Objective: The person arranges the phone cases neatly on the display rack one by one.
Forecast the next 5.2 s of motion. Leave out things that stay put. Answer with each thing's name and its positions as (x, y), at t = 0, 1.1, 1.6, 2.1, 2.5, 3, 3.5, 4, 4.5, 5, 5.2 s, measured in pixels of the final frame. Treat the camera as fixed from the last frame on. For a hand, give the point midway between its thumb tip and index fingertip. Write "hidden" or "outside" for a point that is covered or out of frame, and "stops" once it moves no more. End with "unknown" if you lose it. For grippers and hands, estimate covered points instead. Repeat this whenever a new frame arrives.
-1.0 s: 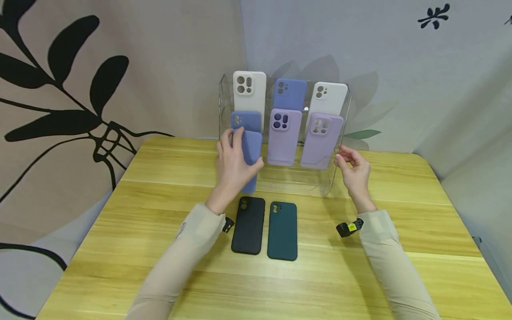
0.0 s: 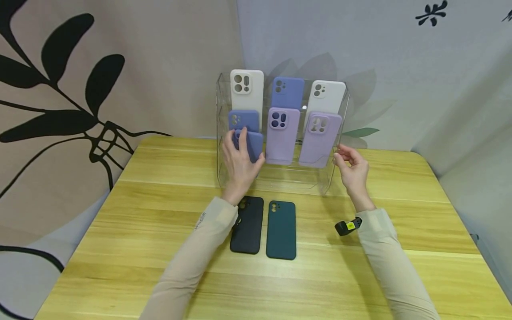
blue phone case: (247, 155) (245, 163) stops
left hand: (249, 141) (246, 149) (246, 150) (239, 156) (236, 165) (246, 186) (251, 202) (251, 209) (252, 208) (253, 205) (256, 201)

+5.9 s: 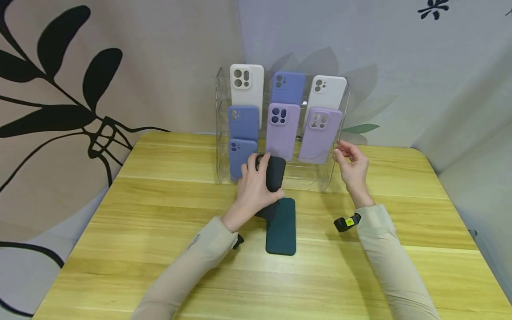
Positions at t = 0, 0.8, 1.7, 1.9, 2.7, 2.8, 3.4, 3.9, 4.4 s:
black phone case: (269, 188) (283, 152) (284, 160) (282, 160) stops
left hand: (271, 170) (285, 138) (285, 148) (285, 150) (284, 157) (286, 164) (286, 189) (282, 202) (284, 210)

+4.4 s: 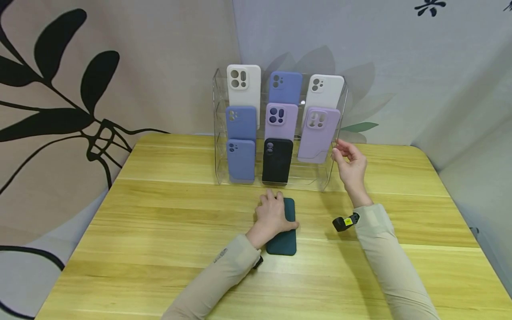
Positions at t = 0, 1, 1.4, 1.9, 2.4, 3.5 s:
dark green phone case: (281, 226) (284, 221) (293, 203) (302, 175) (316, 148) hidden
left hand: (284, 209) (290, 203) (297, 187) (306, 160) (318, 137) unknown

